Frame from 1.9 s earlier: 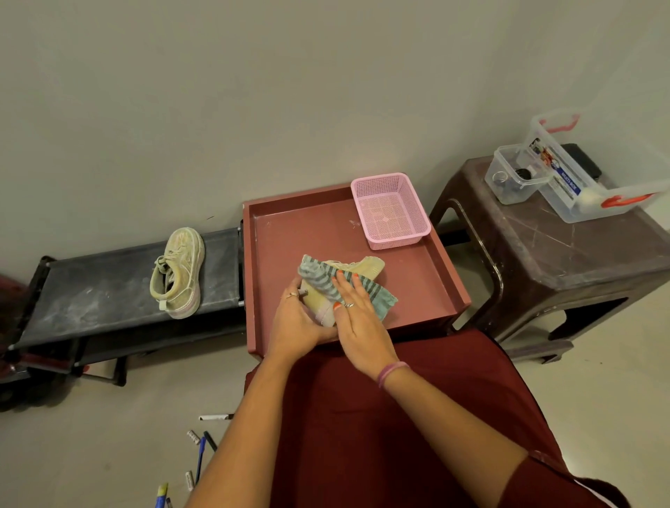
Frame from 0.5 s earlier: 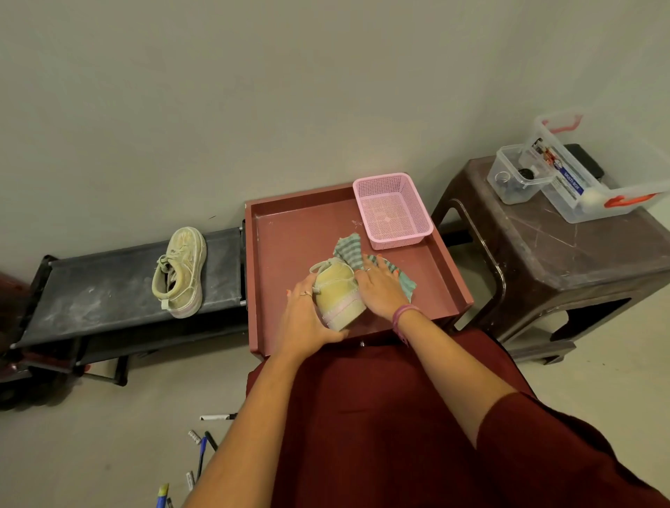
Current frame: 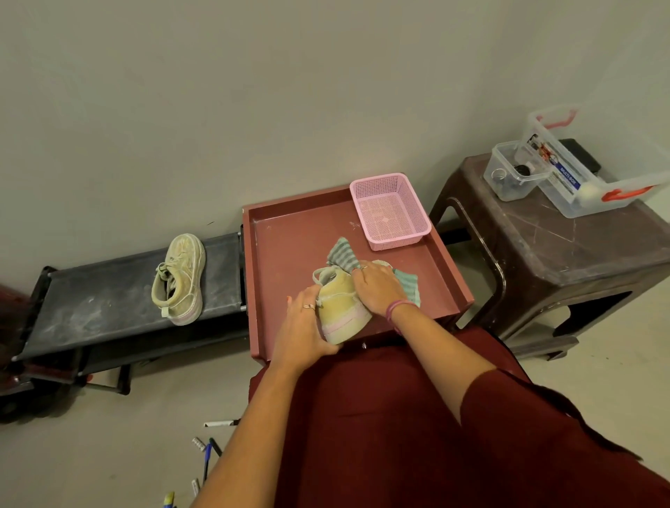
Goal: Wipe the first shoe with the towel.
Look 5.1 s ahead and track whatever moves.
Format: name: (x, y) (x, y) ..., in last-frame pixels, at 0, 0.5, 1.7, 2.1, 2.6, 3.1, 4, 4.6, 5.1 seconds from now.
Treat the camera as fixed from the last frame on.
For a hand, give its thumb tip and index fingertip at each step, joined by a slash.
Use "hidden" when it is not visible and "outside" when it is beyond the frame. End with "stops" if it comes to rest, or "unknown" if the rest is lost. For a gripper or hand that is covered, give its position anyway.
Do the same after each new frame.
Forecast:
green striped towel: (373, 268) (373, 274) (355, 283) (353, 295) (379, 264) (385, 268) (413, 297) (394, 292) (385, 294)
left hand: (343, 345)/(325, 288) (322, 337)/(308, 285) (341, 339)/(305, 297) (348, 342)/(308, 304) (350, 346)/(312, 297) (351, 347)/(316, 301) (332, 358)/(315, 300) (335, 328)/(325, 291) (333, 320)/(324, 290)
right hand: (359, 270)/(353, 283) (363, 289)/(361, 267) (356, 308)/(352, 287) (347, 317)/(342, 293) (372, 285)/(373, 264) (383, 267)/(384, 257) (424, 278)/(419, 281) (398, 304)/(397, 288) (391, 309)/(383, 309)

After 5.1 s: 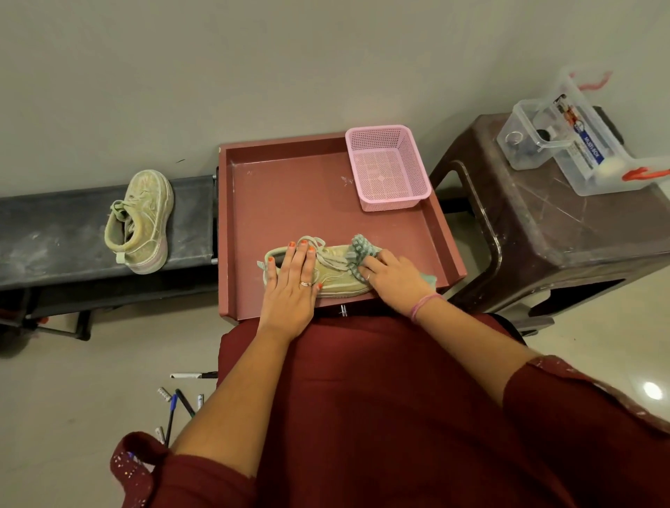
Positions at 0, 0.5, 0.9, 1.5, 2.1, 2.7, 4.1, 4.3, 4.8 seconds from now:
green striped towel: (373, 260) (386, 271) (368, 258) (355, 275) (380, 265) (361, 268) (356, 280) (390, 281) (377, 285)
left hand: (314, 283)/(307, 249) (302, 278)/(308, 245) stops
right hand: (378, 277)/(369, 276) (385, 248)/(361, 228) (363, 287)/(359, 288) (357, 258)/(348, 250) (376, 250)/(379, 252) (365, 268)/(361, 265) (363, 300)/(357, 280) (402, 277)/(399, 270) (388, 304)/(388, 269)

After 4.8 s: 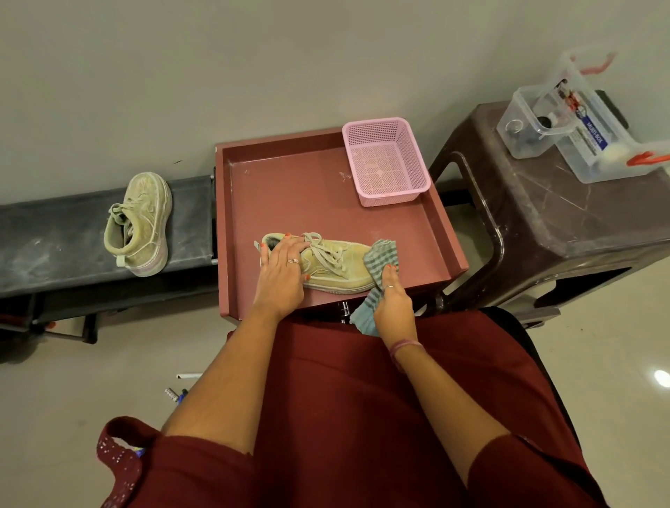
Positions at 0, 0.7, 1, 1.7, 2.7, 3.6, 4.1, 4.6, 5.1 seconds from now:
pale yellow sneaker: (325, 263) (321, 263) (323, 263) (303, 256) (321, 271) (310, 265) (307, 259) stops
green striped towel: (377, 281) (376, 286) (392, 263) (371, 285) (334, 264) (332, 248) (339, 246) (317, 253) (315, 249)
left hand: (298, 276)/(303, 242) (301, 274)/(304, 242) (299, 273)/(306, 241) (357, 271)/(305, 278) (335, 291)/(329, 294) (310, 279)/(305, 282) (293, 263)/(277, 263) (281, 275)/(267, 269) (282, 282)/(264, 272)
right hand: (389, 299)/(388, 264) (393, 299)/(397, 264) (399, 256)/(386, 237) (381, 290)/(358, 258) (355, 294)/(316, 252) (348, 295)/(327, 241) (347, 290)/(328, 236) (324, 295)/(306, 241) (323, 287)/(303, 236)

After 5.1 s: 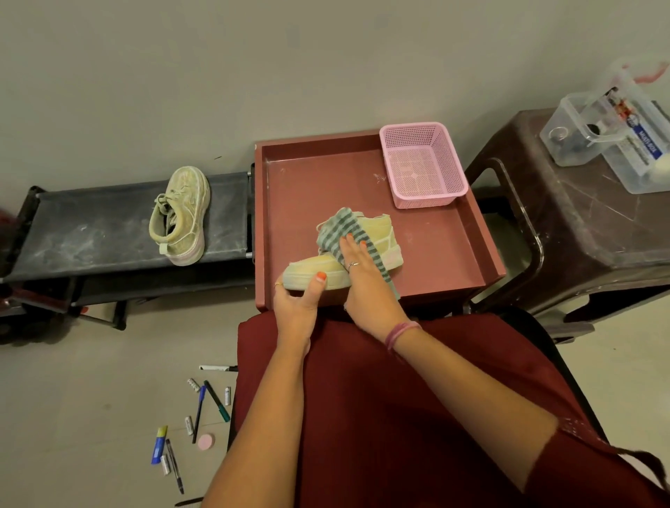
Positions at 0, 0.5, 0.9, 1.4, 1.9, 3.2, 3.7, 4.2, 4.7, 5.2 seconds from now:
green striped towel: (356, 246) (352, 243) (384, 230) (385, 247) (397, 256) (347, 245) (365, 226) (318, 260) (361, 234) (382, 245)
left hand: (321, 277)/(304, 266) (325, 272)/(303, 267) (322, 269)/(302, 268) (310, 270)/(301, 270) (314, 271)/(306, 271) (309, 270)/(300, 267) (313, 271)/(298, 269) (323, 270)/(302, 266) (323, 267)/(301, 266) (314, 268)/(304, 265)
right hand: (361, 284)/(345, 232) (354, 273)/(338, 226) (383, 247)/(371, 207) (382, 288)/(381, 237) (398, 271)/(395, 233) (362, 270)/(332, 235) (383, 235)/(360, 210) (336, 286)/(299, 251) (360, 254)/(343, 212) (375, 292)/(371, 243)

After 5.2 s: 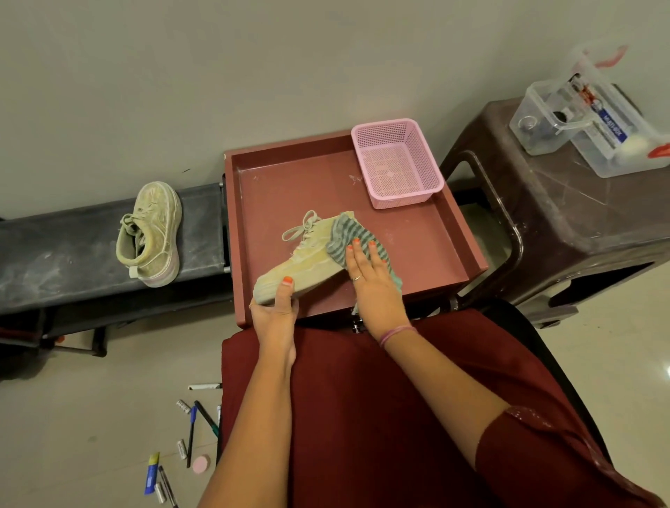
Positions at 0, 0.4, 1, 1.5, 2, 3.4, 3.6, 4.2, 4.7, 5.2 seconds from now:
pale yellow sneaker: (313, 258) (320, 253) (318, 257) (321, 261) (320, 266) (326, 272) (330, 263) (323, 261) (320, 255) (317, 255)
green striped towel: (361, 249) (317, 284) (348, 266) (347, 237) (358, 230) (357, 231) (332, 254) (352, 259) (408, 236) (349, 252)
left hand: (293, 279)/(284, 276) (293, 277)/(292, 277) (297, 276)/(288, 274) (304, 279)/(283, 277) (312, 290)/(283, 275) (326, 299)/(293, 276) (326, 302)/(292, 279) (302, 281)/(280, 280) (287, 278)/(266, 277) (290, 276)/(256, 274)
right hand: (358, 298)/(350, 248) (332, 317)/(313, 273) (353, 290)/(342, 247) (349, 254)/(338, 221) (354, 240)/(349, 208) (353, 229)/(338, 209) (320, 277)/(301, 254) (383, 307)/(348, 272) (410, 227)/(413, 210) (354, 282)/(340, 248)

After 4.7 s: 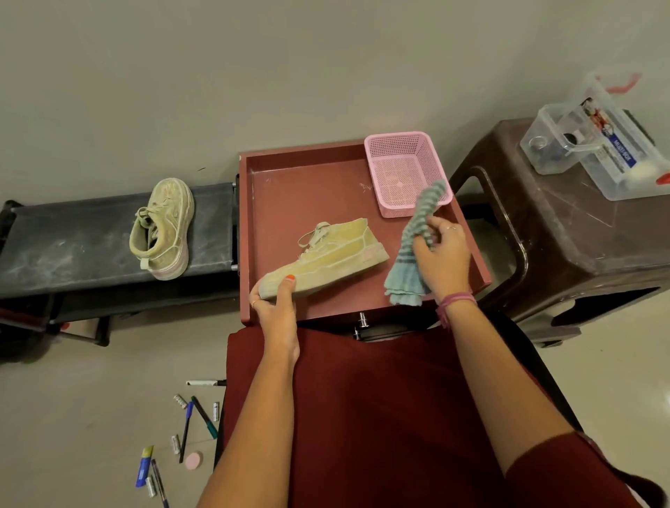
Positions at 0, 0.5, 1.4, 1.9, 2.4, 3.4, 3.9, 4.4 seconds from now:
pale yellow sneaker: (327, 259) (324, 259) (335, 261) (334, 269) (334, 271) (338, 263) (335, 263) (343, 257)
green striped towel: (415, 246) (356, 258) (391, 251) (359, 255) (357, 257) (396, 251) stops
left hand: (294, 280)/(272, 277) (296, 277)/(263, 273) (317, 286)/(276, 269) (319, 289)/(279, 269) (319, 288)/(277, 271) (319, 289)/(280, 272) (319, 287)/(281, 270) (310, 276)/(263, 259)
right hand: (417, 237)/(420, 221) (358, 287)/(347, 254) (396, 270)/(383, 242) (359, 282)/(346, 247) (353, 290)/(338, 249) (402, 272)/(393, 243) (397, 277)/(392, 246) (405, 279)/(383, 248)

